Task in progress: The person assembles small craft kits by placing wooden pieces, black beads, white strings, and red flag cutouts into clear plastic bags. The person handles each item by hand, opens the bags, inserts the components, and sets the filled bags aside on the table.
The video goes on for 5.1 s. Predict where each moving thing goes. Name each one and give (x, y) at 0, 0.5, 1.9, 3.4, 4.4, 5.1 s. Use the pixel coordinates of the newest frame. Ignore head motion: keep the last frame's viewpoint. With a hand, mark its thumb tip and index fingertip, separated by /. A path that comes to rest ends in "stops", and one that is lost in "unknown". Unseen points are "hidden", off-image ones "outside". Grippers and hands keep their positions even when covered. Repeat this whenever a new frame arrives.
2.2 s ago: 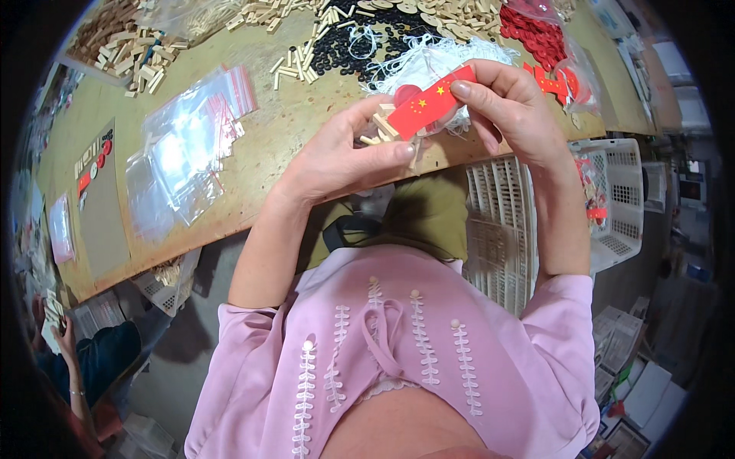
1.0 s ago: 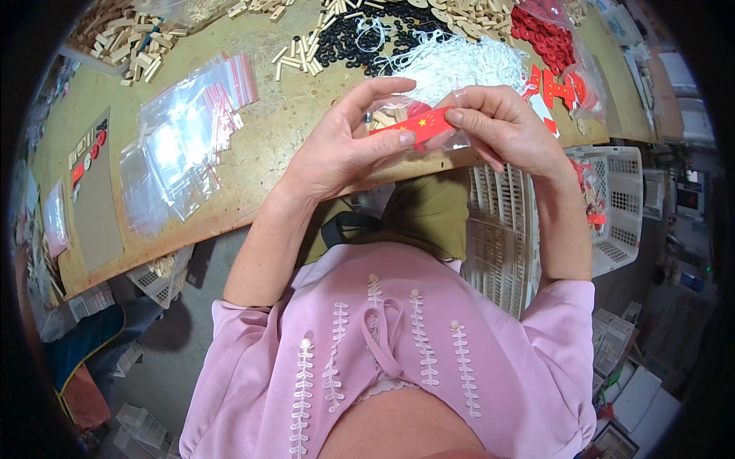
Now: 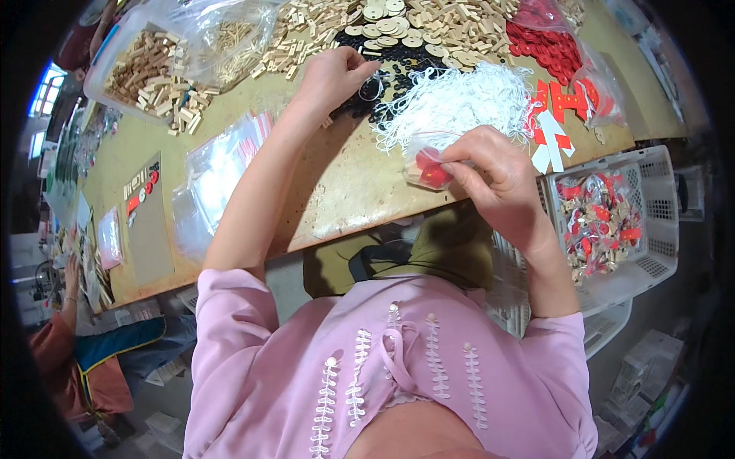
clear zip bag of craft parts: (430, 162) (433, 163) (370, 195) (357, 228) hidden hidden
red flag cutout with yellow stars: (432, 170) (434, 170) hidden (357, 232) hidden hidden
left hand: (374, 70)/(359, 70) (375, 68)/(359, 69) (384, 211)/(375, 180) (337, 210)/(328, 211) (237, 185)/(231, 191) (318, 200)/(312, 194)
right hand: (450, 166)/(450, 160) (451, 171)/(448, 165) (393, 197)/(388, 191) (371, 204)/(370, 196) (447, 178)/(436, 175) (335, 201)/(335, 210)

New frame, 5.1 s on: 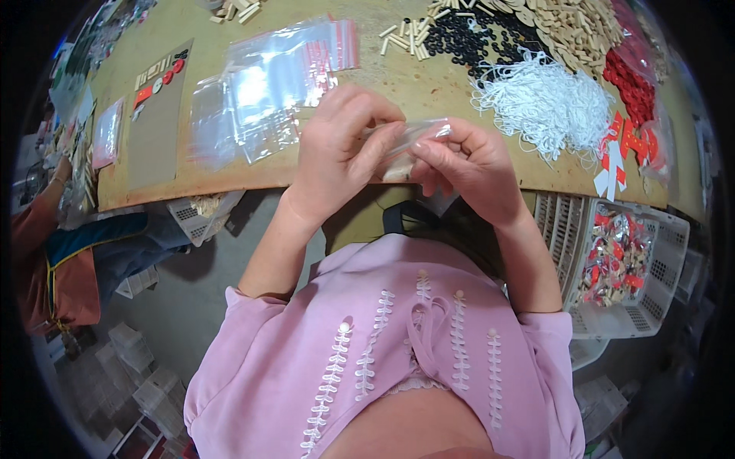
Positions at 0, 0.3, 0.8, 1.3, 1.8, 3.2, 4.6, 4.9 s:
clear zip bag: (407, 147) (429, 132) (419, 139) (389, 129) (395, 103) (424, 124) (437, 120) (433, 125)
bunch of wooden blocks: hidden hidden hidden (247, 11) (337, 37) hidden hidden hidden
short wooden dowels: hidden hidden hidden hidden hidden hidden (450, 94) (427, 97)
left hand: (397, 134)/(393, 125) (414, 139)/(416, 139) (408, 164)/(394, 159) (264, 17)/(259, 4) (328, 47)/(333, 21) (424, 113)/(447, 90) (438, 102)/(436, 94) (429, 111)/(431, 99)
right hand: (419, 142)/(410, 151) (428, 134)/(428, 148) (440, 138)/(437, 146) (424, 140)/(418, 133) (429, 128)/(422, 116) (445, 141)/(436, 132) (454, 136)/(445, 121) (452, 138)/(442, 122)

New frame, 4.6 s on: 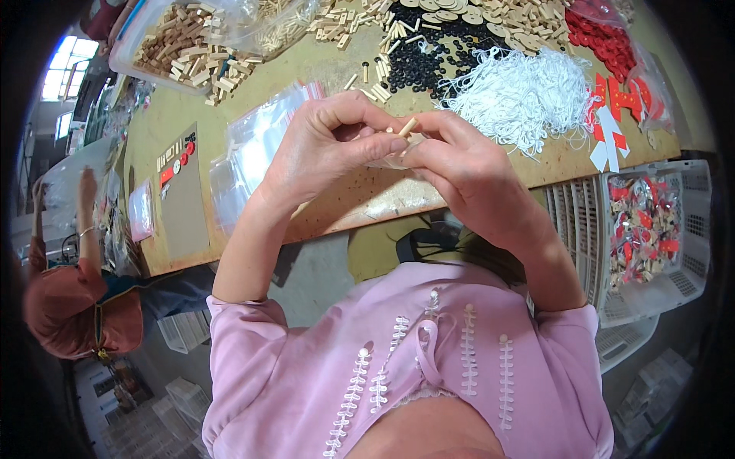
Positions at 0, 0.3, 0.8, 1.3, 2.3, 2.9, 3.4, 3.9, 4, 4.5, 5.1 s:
clear zip bag: (397, 157) (397, 163) (405, 172) (414, 174) (403, 181) (399, 180) (413, 155) (415, 137) (415, 138) (423, 145) (445, 130)
short wooden dowels: (405, 129) (388, 138) (414, 169) hidden hidden hidden hidden hidden hidden hidden hidden
handful of black beads: hidden hidden hidden (408, 64) (399, 93) (404, 98) (371, 79) (396, 118) (403, 120) (427, 150) hidden
left hand: (395, 140)/(394, 132) (392, 150)/(393, 137) (415, 86)/(414, 55) (417, 70)/(419, 59) (367, 62)/(420, 56) (384, 79)/(426, 63) (337, 52)/(386, 42) (326, 75)/(413, 68) (324, 79)/(413, 68) (355, 58)/(358, 51) (449, 92)/(451, 80)
right hand: (418, 167)/(404, 156) (419, 168)/(403, 158) (429, 192)/(423, 181) (441, 194)/(435, 185) (441, 192)/(433, 189) (437, 195)/(434, 187) (446, 170)/(437, 163) (411, 160)/(412, 145) (412, 161)/(412, 147) (450, 168)/(445, 157) (472, 142)/(472, 131)

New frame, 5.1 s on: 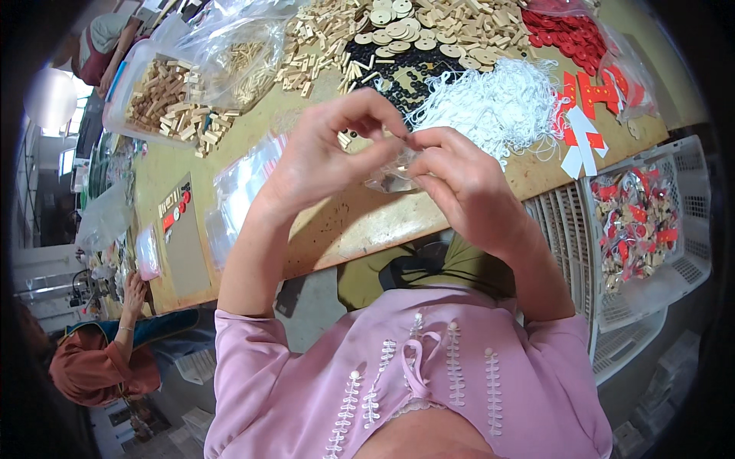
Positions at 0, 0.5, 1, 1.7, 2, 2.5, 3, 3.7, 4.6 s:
clear zip bag: (393, 172) (426, 167) (434, 154) (469, 174) (470, 170) (470, 146) (474, 147) (479, 150) (456, 139)
bunch of short wooden blocks: hidden hidden hidden hidden (445, 34) (457, 56) (472, 156) (480, 156) hidden
bunch of short wooden blocks: hidden hidden hidden hidden hidden hidden hidden (433, 23) (444, 75)
left hand: (392, 133)/(393, 121) (382, 54)/(372, 48) (441, 117)/(439, 107) (467, 42)/(446, 30) (451, 36)/(442, 31) (447, 49)/(450, 48) (464, 54)/(463, 49) (438, 9)/(437, 13) (419, 59)/(428, 58)
right hand: (422, 178)/(419, 169) (453, 179)/(450, 174) (459, 163)/(458, 153) (496, 196)/(494, 185) (498, 186)/(497, 176) (498, 156)/(496, 147) (500, 173)/(496, 162) (500, 170)/(499, 160) (475, 147)/(475, 139)

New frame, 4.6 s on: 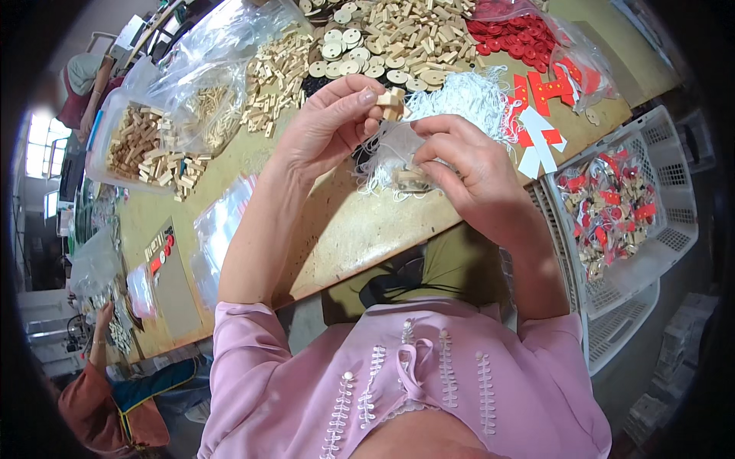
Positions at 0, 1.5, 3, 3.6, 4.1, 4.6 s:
clear zip bag: (405, 164) (375, 184) (400, 182) (374, 178) (379, 156) (406, 182)
bunch of short wooden blocks: (389, 104) (367, 151) (411, 181) (374, 181) hidden hidden
red plastic discs: hidden hidden hidden hidden (498, 37) (402, 153)
left hand: (364, 93)/(373, 90) (345, 134)/(355, 133) (372, 180)/(369, 195) (366, 203)/(361, 206) (382, 181)/(371, 182) (394, 190)/(384, 186)
right hand: (425, 168)/(424, 161) (399, 192)/(393, 187) (506, 55)/(507, 48) (514, 55)/(519, 50) (500, 45)/(492, 34) (414, 149)/(389, 141)

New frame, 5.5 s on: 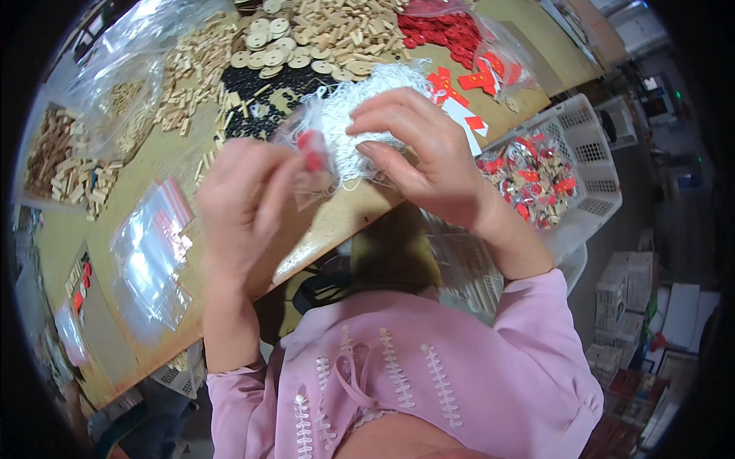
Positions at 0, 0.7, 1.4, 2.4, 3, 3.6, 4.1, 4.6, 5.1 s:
clear zip bag: (308, 155) (294, 157) (299, 166) (310, 198) (314, 201) (329, 209) (364, 252) (353, 222) (321, 208)
red plastic discs: (310, 149) (292, 152) (300, 159) (314, 197) hidden hidden hidden hidden hidden
red flag cutout with yellow stars: hidden (471, 141) (468, 138) (349, 135) (314, 205) (331, 204) (373, 250) (360, 216) (333, 203)
white string: hidden hidden hidden hidden hidden hidden hidden (322, 92) (264, 112)
left hand: (292, 163)/(291, 159) (277, 154)/(269, 154) (287, 164)/(280, 161) (313, 184)/(306, 173) (314, 174)/(303, 165) (315, 223)/(308, 213) (279, 187)/(279, 180) (325, 102)/(310, 96) (227, 64)/(235, 54)
right hand: (368, 145)/(357, 130) (479, 154)/(477, 140) (481, 149)/(479, 144) (367, 97)/(353, 94) (335, 173)/(331, 177) (361, 207)/(353, 203) (404, 256)/(390, 252) (384, 229)/(374, 223) (357, 214)/(348, 209)

